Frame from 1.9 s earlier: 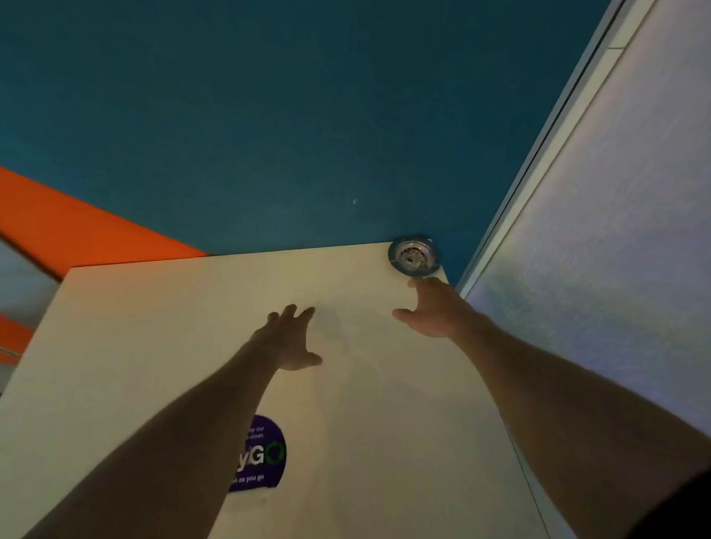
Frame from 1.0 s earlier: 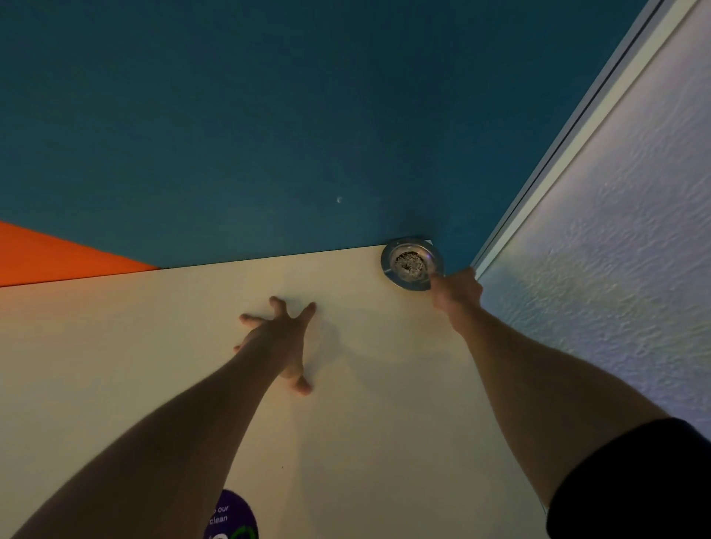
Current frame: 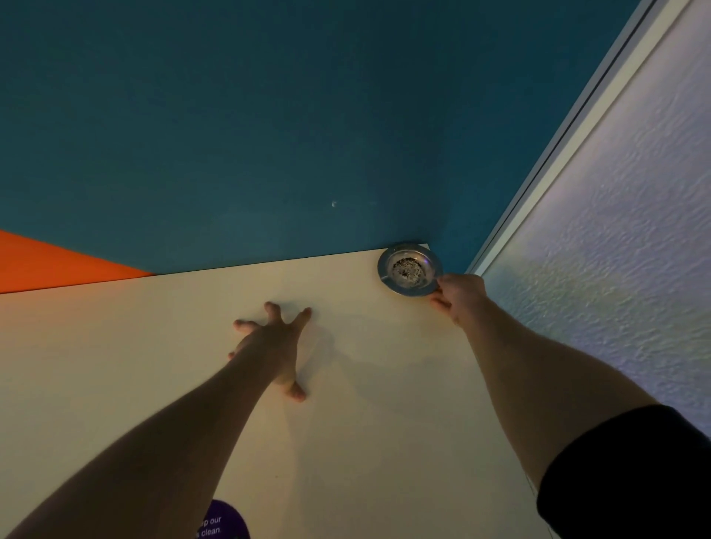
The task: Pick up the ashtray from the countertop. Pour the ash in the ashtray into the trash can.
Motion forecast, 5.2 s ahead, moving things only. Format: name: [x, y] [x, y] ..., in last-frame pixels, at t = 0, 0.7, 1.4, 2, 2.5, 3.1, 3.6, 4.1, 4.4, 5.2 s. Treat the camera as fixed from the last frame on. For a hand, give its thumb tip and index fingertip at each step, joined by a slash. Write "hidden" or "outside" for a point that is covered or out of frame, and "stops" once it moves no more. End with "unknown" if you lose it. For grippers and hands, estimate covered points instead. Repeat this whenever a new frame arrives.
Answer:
round metal ashtray: [409, 270] [398, 282] [307, 347] [9, 523] outside outside outside outside outside outside
left hand: [308, 398]/[310, 310] [297, 389]/[291, 343] [245, 351]/[257, 357] outside outside outside outside outside outside outside
right hand: [434, 282]/[441, 283] [435, 292]/[440, 295] [366, 334]/[364, 339] [147, 458]/[140, 468] outside outside outside outside outside outside

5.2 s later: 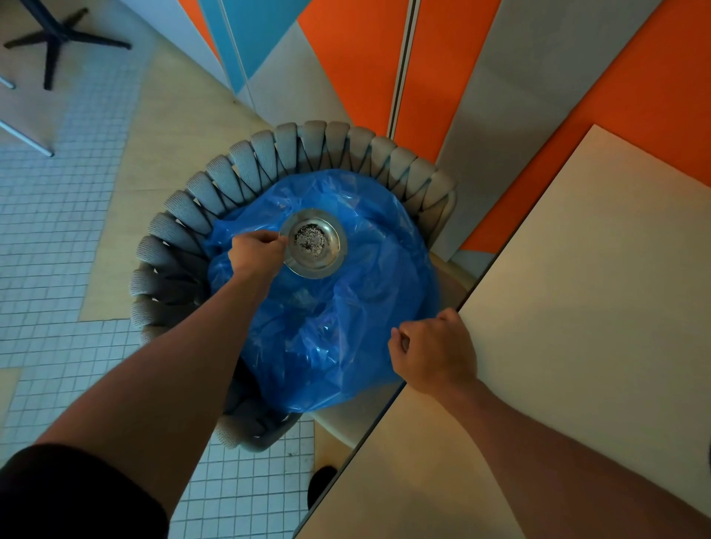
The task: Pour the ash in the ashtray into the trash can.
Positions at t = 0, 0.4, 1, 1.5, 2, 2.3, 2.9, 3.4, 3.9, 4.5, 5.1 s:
round metal ashtray: [312, 243] [303, 241] [300, 234] [297, 232] [299, 233] [300, 233] [302, 233] [304, 234] [306, 236] [309, 240] [312, 238]

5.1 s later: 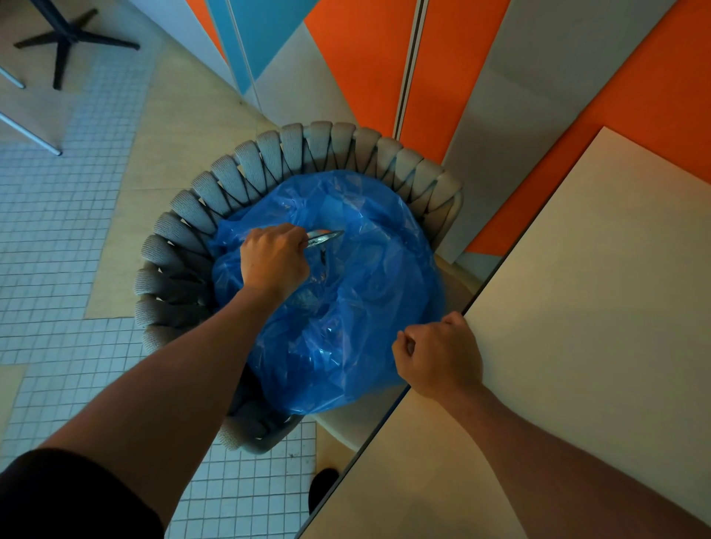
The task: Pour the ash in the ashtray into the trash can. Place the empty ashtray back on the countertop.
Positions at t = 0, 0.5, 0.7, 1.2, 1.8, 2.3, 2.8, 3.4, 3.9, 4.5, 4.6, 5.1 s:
round metal ashtray: [317, 239] [314, 237] [317, 241] [313, 244] [316, 234] [311, 249] [312, 237] [308, 244] [310, 236] [359, 215] [380, 213] [582, 225]
left hand: [290, 246]/[298, 251] [304, 245]/[301, 253] [309, 251]/[303, 258] [305, 252]/[300, 261] [307, 243]/[304, 252] [303, 249]/[303, 257] [303, 247]/[300, 257] [281, 254]/[281, 255] [283, 245]/[282, 248] [319, 221]/[321, 227] [337, 217]/[340, 223] [514, 217]/[519, 223]
right hand: [399, 330]/[416, 357] [400, 331]/[417, 357] [400, 331]/[416, 356] [401, 331]/[416, 357] [400, 330]/[416, 357] [399, 330]/[414, 356] [400, 331]/[415, 356] [400, 330]/[415, 356] [399, 331]/[415, 356] [427, 276]/[423, 294] [450, 258]/[441, 276] [646, 248]/[624, 257]

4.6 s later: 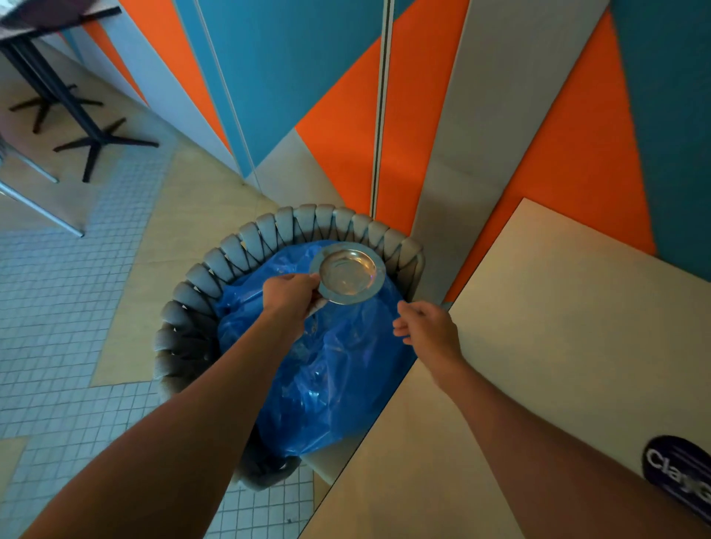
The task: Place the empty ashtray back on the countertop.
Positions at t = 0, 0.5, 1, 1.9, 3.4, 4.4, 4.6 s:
round metal ashtray: [348, 273] [472, 275] [641, 352] [700, 491] [707, 495] stops
left hand: [316, 278]/[318, 282] [427, 272]/[431, 276] [585, 340]/[590, 346] [653, 463]/[654, 455] outside [679, 440]/[696, 454] [673, 441]/[692, 451]
right hand: [401, 304]/[397, 318] [517, 288]/[507, 295] [698, 381]/[689, 382] outside [699, 525]/[675, 523] outside outside

